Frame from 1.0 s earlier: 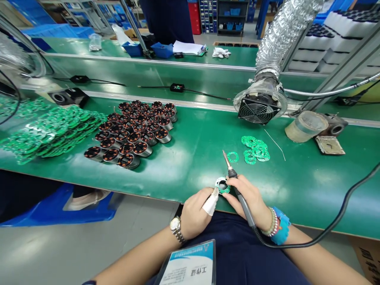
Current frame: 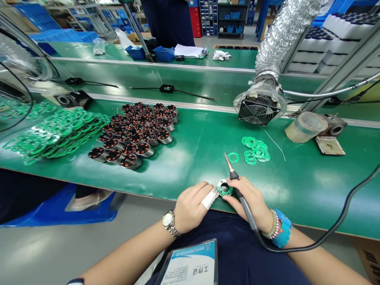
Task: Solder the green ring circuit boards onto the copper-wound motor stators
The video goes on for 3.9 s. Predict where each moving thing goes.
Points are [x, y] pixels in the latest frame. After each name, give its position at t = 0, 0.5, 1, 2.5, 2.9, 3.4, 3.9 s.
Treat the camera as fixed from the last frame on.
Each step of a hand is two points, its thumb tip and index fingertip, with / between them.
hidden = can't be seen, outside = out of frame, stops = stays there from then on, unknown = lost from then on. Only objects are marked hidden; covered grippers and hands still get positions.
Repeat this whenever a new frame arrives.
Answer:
left hand: [210, 197]/[218, 191] [211, 197]/[216, 193] [217, 191]/[215, 194] [218, 188]/[218, 189] [217, 186]/[217, 192] [218, 185]/[218, 187] [218, 191]/[223, 190]

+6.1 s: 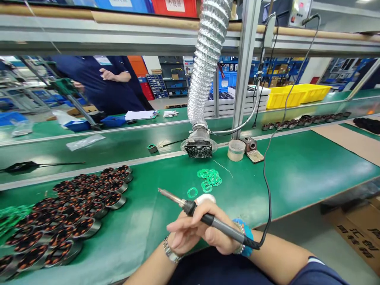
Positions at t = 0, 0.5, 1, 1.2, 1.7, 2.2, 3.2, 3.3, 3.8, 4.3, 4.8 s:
soldering iron: [211, 221] [217, 196] [220, 187] [221, 189] [218, 200] [211, 217] [206, 217] [208, 220] [226, 205] stops
copper-wound motor stator: [87, 229] [87, 228] [87, 228] [87, 228] [141, 221] [177, 221] [183, 231] stops
green ring circuit board: hidden hidden hidden hidden [207, 190] [202, 215] [198, 220] [198, 221] [201, 216] stops
left hand: [213, 225]/[221, 211] [196, 205]/[206, 203] [124, 220]/[119, 208] [97, 231]/[89, 220] [139, 226]/[143, 221] [182, 236]/[170, 213] [185, 239]/[184, 219] [184, 240]/[187, 220] stops

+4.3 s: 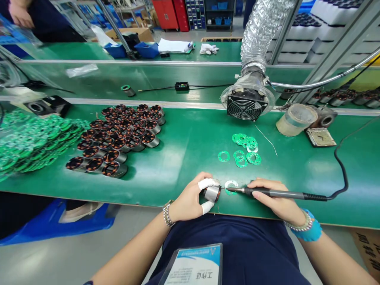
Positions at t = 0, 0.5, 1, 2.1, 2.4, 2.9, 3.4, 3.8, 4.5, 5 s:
soldering iron: [268, 192] [268, 192] [269, 192] [341, 147] [309, 167] [267, 190] [263, 189] [251, 189] [239, 191] [248, 185]
copper-wound motor stator: [213, 193] [213, 193] [213, 193] [214, 193] [213, 192] [221, 189] [220, 192] [219, 192] [221, 194] [222, 192]
green ring circuit board: [232, 188] [232, 188] [232, 188] [232, 188] [232, 188] [239, 184] [239, 188] [232, 180] [222, 192] [221, 191]
left hand: [209, 200]/[220, 186] [210, 200]/[220, 185] [209, 200]/[219, 186] [208, 200]/[220, 188] [209, 200]/[219, 187] [223, 200]/[222, 182] [227, 203]/[223, 181] [227, 202]/[223, 183] [224, 207]/[222, 194] [221, 201]/[223, 192]
right hand: [252, 192]/[248, 189] [252, 192]/[247, 188] [253, 192]/[248, 189] [319, 137]/[322, 125] [289, 157]/[286, 151] [249, 184]/[248, 176] [239, 195]/[243, 177] [228, 189]/[230, 173] [220, 205]/[217, 183] [231, 184]/[228, 171]

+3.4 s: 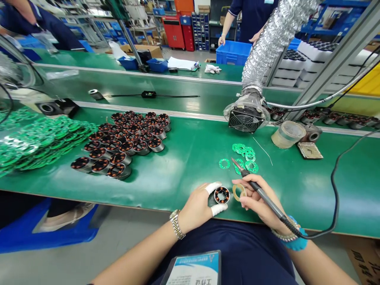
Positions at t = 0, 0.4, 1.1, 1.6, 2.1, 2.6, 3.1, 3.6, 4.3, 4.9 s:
soldering iron: [261, 192] [251, 192] [239, 195] [247, 190] [246, 187] [245, 200] [241, 200] [238, 197] [259, 202] [260, 200]
green ring circuit board: [239, 192] [233, 185] [223, 197] [221, 196] [221, 197] [224, 195] [223, 194] [222, 197] [224, 194] [224, 194]
left hand: [227, 207]/[224, 186] [227, 206]/[224, 188] [225, 211]/[223, 198] [221, 205]/[224, 196] [221, 205]/[224, 197] [221, 212]/[221, 191] [208, 193]/[212, 193] [221, 195]/[217, 193] [218, 194]/[214, 194] [217, 194]/[215, 193]
right hand: [240, 197]/[243, 181] [230, 192]/[232, 178] [222, 207]/[219, 186] [231, 188]/[229, 176] [232, 187]/[229, 176] [229, 201]/[226, 185] [226, 203]/[223, 188] [227, 194]/[220, 188] [245, 202]/[237, 192] [244, 197]/[237, 195]

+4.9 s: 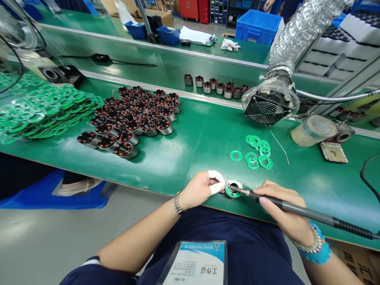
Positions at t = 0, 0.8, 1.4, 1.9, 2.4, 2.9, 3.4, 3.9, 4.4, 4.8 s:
soldering iron: [280, 203] [256, 197] [250, 200] [280, 211] [281, 217] [272, 204] [256, 201] [252, 206] [286, 227] [286, 228]
left hand: [228, 188]/[225, 187] [225, 198]/[227, 197] [233, 197]/[226, 195] [232, 195]/[227, 195] [230, 197]/[226, 195] [230, 195]/[226, 195] [231, 197]/[229, 198] [233, 200]/[229, 200] [230, 200]/[225, 198] [228, 200]/[225, 198]
right hand: [260, 197]/[252, 194] [239, 199]/[236, 183] [235, 193]/[230, 188] [260, 204]/[252, 195] [262, 210]/[253, 206] [254, 202]/[247, 192] [238, 201]/[240, 187] [239, 198]/[233, 196] [264, 219]/[257, 207] [264, 219]/[255, 213]

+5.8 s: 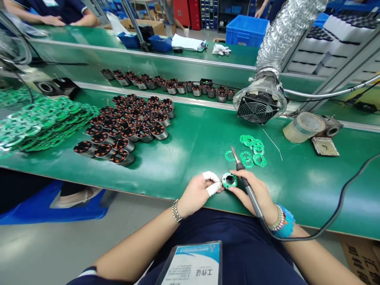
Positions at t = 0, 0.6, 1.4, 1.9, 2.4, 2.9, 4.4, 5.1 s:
left hand: [224, 187]/[220, 187] [224, 184]/[220, 190] [219, 189]/[221, 183] [223, 186]/[220, 190] [230, 180]/[221, 174] [222, 181]/[221, 186] [231, 179]/[224, 179] [230, 177]/[227, 169]

